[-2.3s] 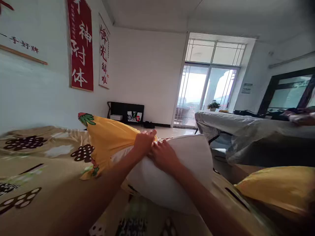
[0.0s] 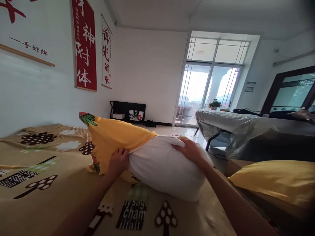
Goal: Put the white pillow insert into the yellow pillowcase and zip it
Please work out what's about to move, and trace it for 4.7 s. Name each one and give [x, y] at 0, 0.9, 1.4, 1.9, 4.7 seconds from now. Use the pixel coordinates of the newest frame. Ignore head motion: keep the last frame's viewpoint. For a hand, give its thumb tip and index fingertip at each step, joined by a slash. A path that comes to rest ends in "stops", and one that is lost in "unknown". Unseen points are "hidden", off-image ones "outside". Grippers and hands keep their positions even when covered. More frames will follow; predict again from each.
white pillow insert: [166, 167] [165, 176] [168, 169] [178, 162] [152, 183]
yellow pillowcase with carrot print: [114, 139] [110, 167] [110, 162] [109, 163] [150, 142]
left hand: [128, 154]/[128, 156] [139, 151]/[139, 154] [142, 176]/[137, 175] [162, 179]/[164, 177] [143, 156]/[148, 155]
right hand: [174, 144]/[172, 142] [172, 149]/[171, 145] [169, 191]/[163, 176] [160, 161]/[160, 165] [172, 161]/[176, 154]

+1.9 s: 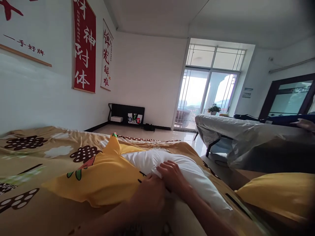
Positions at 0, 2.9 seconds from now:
white pillow insert: [180, 174] [150, 199]
yellow pillowcase with carrot print: [101, 176] [149, 150]
left hand: [162, 197]/[164, 193] [141, 166]/[146, 164]
right hand: [160, 173]/[159, 177] [173, 172]/[177, 163]

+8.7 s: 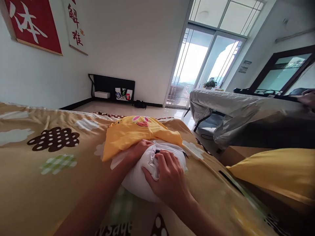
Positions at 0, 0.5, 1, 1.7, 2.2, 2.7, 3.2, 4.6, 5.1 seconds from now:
white pillow insert: [152, 169] [151, 204] [147, 199] [143, 205] [142, 201] [143, 200] [145, 177] [151, 170] [160, 166]
yellow pillowcase with carrot print: [138, 132] [137, 140] [135, 145] [141, 140] [142, 139] [141, 139] hidden [134, 133] [137, 127]
left hand: [156, 144]/[153, 148] [169, 162]/[157, 166] [151, 153]/[147, 162] [112, 170]/[122, 161] [113, 126]/[116, 127] [133, 152]/[135, 147] unknown
right hand: [146, 166]/[153, 159] [153, 219]/outside [137, 171]/[143, 180] [146, 187]/[148, 194] [143, 184]/[146, 191] [143, 180]/[147, 188] [149, 151]/[149, 154] [160, 139]/[161, 142] [165, 140]/[167, 143]

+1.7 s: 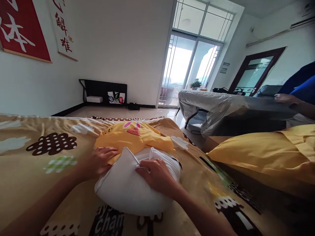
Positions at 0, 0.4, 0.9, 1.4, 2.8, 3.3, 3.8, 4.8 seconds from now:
white pillow insert: [137, 182] [136, 179] [137, 179] [138, 163] [143, 159] [150, 156] [145, 160] [147, 159]
yellow pillowcase with carrot print: [134, 136] [134, 135] [134, 136] hidden [127, 131] [129, 126] [130, 131] [132, 131]
left hand: [111, 163]/[119, 155] [110, 126]/[111, 127] [128, 147]/[129, 143] unknown
right hand: [138, 169]/[140, 174] [136, 167]/[139, 173] [136, 164]/[139, 170] [139, 143]/[140, 146] [150, 135]/[151, 137] [154, 135]/[156, 138] unknown

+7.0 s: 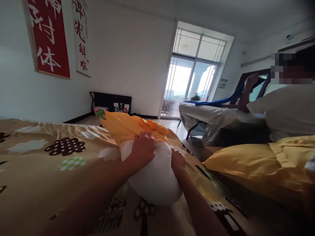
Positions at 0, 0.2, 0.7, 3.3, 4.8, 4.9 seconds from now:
white pillow insert: [154, 172] [151, 173] [149, 176] [132, 182] hidden [148, 187]
yellow pillowcase with carrot print: [134, 128] [131, 130] [128, 134] hidden [146, 149] [146, 147]
left hand: [153, 147]/[151, 142] [151, 146]/[152, 148] [157, 156]/[155, 152] unknown
right hand: [171, 152]/[170, 153] [168, 151]/[167, 152] [168, 150]/[166, 152] [116, 198]/[130, 195] unknown

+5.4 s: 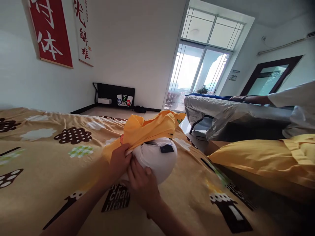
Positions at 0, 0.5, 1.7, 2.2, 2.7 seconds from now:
white pillow insert: [154, 159] [149, 152] [141, 152] [138, 154] [148, 143]
yellow pillowcase with carrot print: [145, 130] [128, 131] [121, 134] [123, 131] [131, 113]
left hand: [130, 153]/[128, 156] [128, 158]/[126, 159] [128, 149]/[125, 160] [119, 154]/[119, 157] [124, 137]/[124, 144]
right hand: [123, 177]/[127, 163] [121, 165]/[119, 161] [131, 149]/[131, 145] [129, 169]/[128, 156] [124, 147]/[120, 141]

